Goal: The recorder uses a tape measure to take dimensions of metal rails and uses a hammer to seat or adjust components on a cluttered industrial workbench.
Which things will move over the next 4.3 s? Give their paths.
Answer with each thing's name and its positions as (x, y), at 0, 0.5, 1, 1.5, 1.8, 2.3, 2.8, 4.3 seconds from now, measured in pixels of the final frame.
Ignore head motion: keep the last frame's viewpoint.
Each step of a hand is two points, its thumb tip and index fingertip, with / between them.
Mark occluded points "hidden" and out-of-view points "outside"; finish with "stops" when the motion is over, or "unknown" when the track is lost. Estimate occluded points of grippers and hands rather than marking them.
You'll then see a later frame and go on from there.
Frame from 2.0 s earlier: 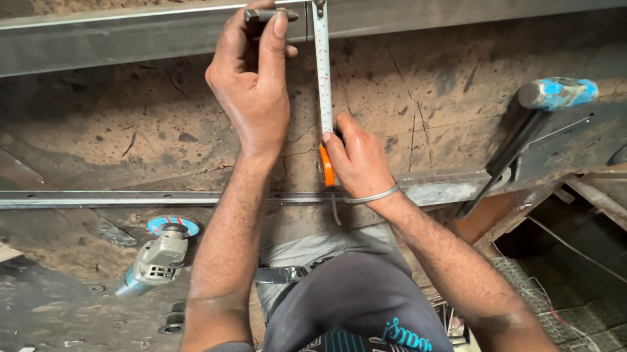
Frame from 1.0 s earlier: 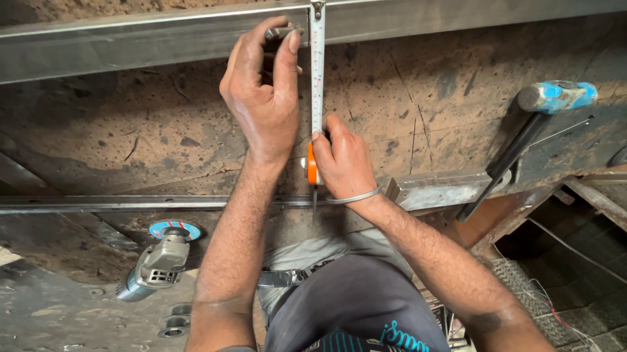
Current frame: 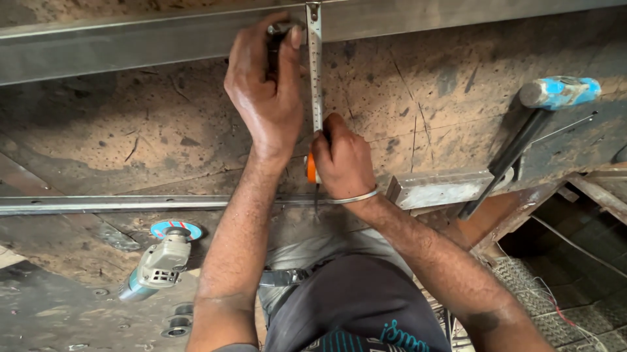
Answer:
orange and white tape measure: (312, 166) (312, 168) (313, 166) (312, 165) (312, 165) (317, 160) hidden (361, 196)
small steel center punch: (283, 29) (283, 30) (282, 29) (281, 30) (280, 30) (292, 30) (307, 53) (324, 67)
blue-headed hammer with black handle: (538, 120) (538, 120) (538, 120) (538, 120) (538, 120) (538, 120) (538, 120) (470, 141)
left hand: (291, 36)/(285, 21) (291, 36)/(284, 20) (293, 32)/(282, 17) (293, 34)/(285, 16) (293, 34)/(285, 16) (298, 33)/(289, 17) (306, 53)/(302, 36) (313, 68)/(308, 49)
right hand: (321, 134)/(325, 134) (321, 136)/(325, 136) (318, 136)/(328, 137) (316, 136)/(329, 137) (316, 136)/(329, 138) (323, 130)/(334, 131) (364, 153)/(394, 127) (423, 186)/(431, 156)

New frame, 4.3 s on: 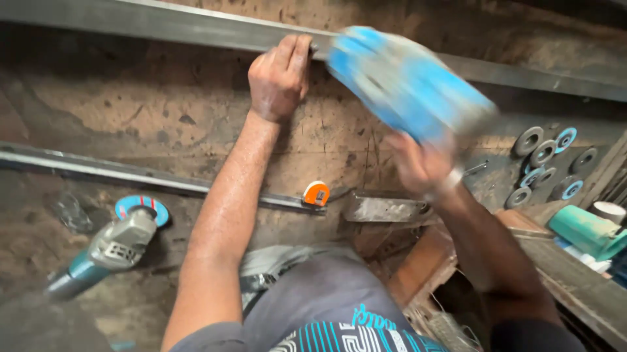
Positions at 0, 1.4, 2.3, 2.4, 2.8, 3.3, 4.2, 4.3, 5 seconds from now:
orange and white tape measure: (315, 195) (315, 195) (315, 195) (315, 195) (315, 195) (315, 195) (282, 164) (276, 157) (456, 243)
small steel center punch: (312, 48) (304, 17) (320, 25) (310, 30) (265, 47) (198, 74) hidden hidden hidden
blue-headed hammer with black handle: (411, 103) (372, 130) (379, 76) (364, 56) (380, 75) (384, 145) (516, 193) (529, 187) (536, 167)
left hand: (303, 50)/(305, 29) (316, 21)/(308, 12) (316, 24)/(317, 12) (313, 24)/(317, 13) (313, 24)/(318, 14) (213, 71)/(212, 59) (293, 170)/(284, 161) (285, 163)/(276, 157) (453, 244)/(444, 232)
right hand: (384, 120)/(389, 100) (372, 146)/(386, 144) (372, 102)/(381, 102) (367, 84)/(379, 84) (396, 97)/(392, 85) (389, 166)/(404, 162) (519, 222)/(527, 225) (536, 208)/(547, 213) (502, 259)/(512, 235)

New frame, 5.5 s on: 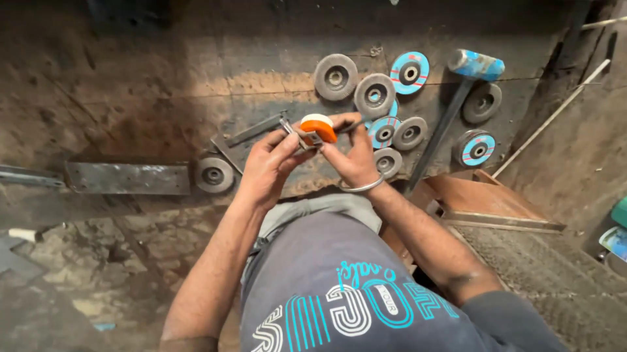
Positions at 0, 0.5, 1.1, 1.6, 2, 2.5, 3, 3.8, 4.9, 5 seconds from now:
orange and white tape measure: (317, 130) (323, 167) (279, 130) (230, 106) (231, 95) (202, 81) (194, 78) (208, 49) (173, 35) (173, 34)
small steel center punch: (290, 128) (317, 141) (220, 96) (143, 6) outside outside outside outside outside outside
left hand: (291, 139)/(304, 130) (318, 154)/(323, 152) (217, 101)/(227, 112) (160, 71)/(175, 81) outside outside outside outside outside outside
right hand: (324, 148)/(334, 124) (332, 152)/(322, 149) (265, 133)/(276, 109) (227, 114)/(230, 96) (217, 66)/(223, 72) (190, 41)/(206, 50) (177, 39)/(188, 42) outside/(190, 8) outside outside

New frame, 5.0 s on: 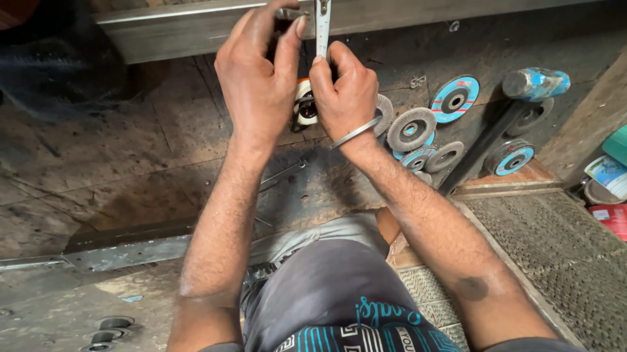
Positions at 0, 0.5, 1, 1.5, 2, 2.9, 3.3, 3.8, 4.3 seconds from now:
orange and white tape measure: (307, 103) (307, 103) (308, 105) (308, 104) (310, 104) (315, 156) stops
small steel center punch: (291, 14) (296, 16) (298, 15) (298, 12) (301, 13) (295, 37) (293, 36) (287, 45) (288, 44)
blue-headed hammer with black handle: (517, 107) (517, 107) (517, 107) (517, 107) (517, 107) (517, 107) (529, 85) (408, 64) (546, 131)
left hand: (297, 21)/(289, 8) (306, 24)/(296, 8) (307, 22)/(297, 7) (306, 22)/(298, 4) (308, 23)/(300, 5) (296, 38)/(286, 20) (292, 38)/(281, 24) (289, 50)/(273, 36) (285, 48)/(272, 35)
right hand: (319, 56)/(332, 73) (320, 56)/(332, 74) (320, 56)/(331, 74) (320, 57)/(331, 75) (321, 56)/(333, 73) (403, 148)/(438, 128) (492, 123)/(515, 117) (406, 152)/(411, 145) (421, 165)/(425, 148)

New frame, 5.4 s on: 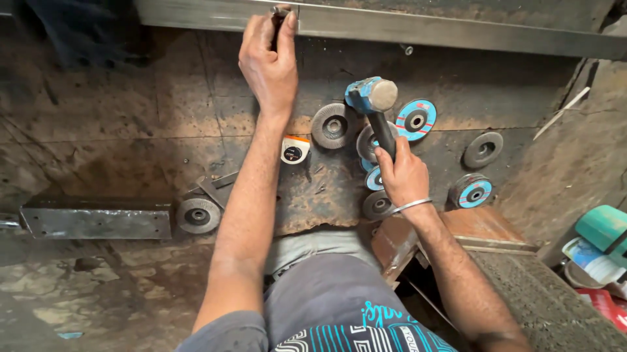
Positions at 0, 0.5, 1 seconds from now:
small steel center punch: (280, 14) (293, 27) (311, 37)
blue-headed hammer with black handle: (376, 114) (374, 119) (506, 175)
left hand: (291, 16)/(285, 14) (297, 26)/(289, 14) (305, 39)/(302, 27)
right hand: (378, 149)/(395, 149) (377, 150)/(389, 146) (420, 182)/(407, 156)

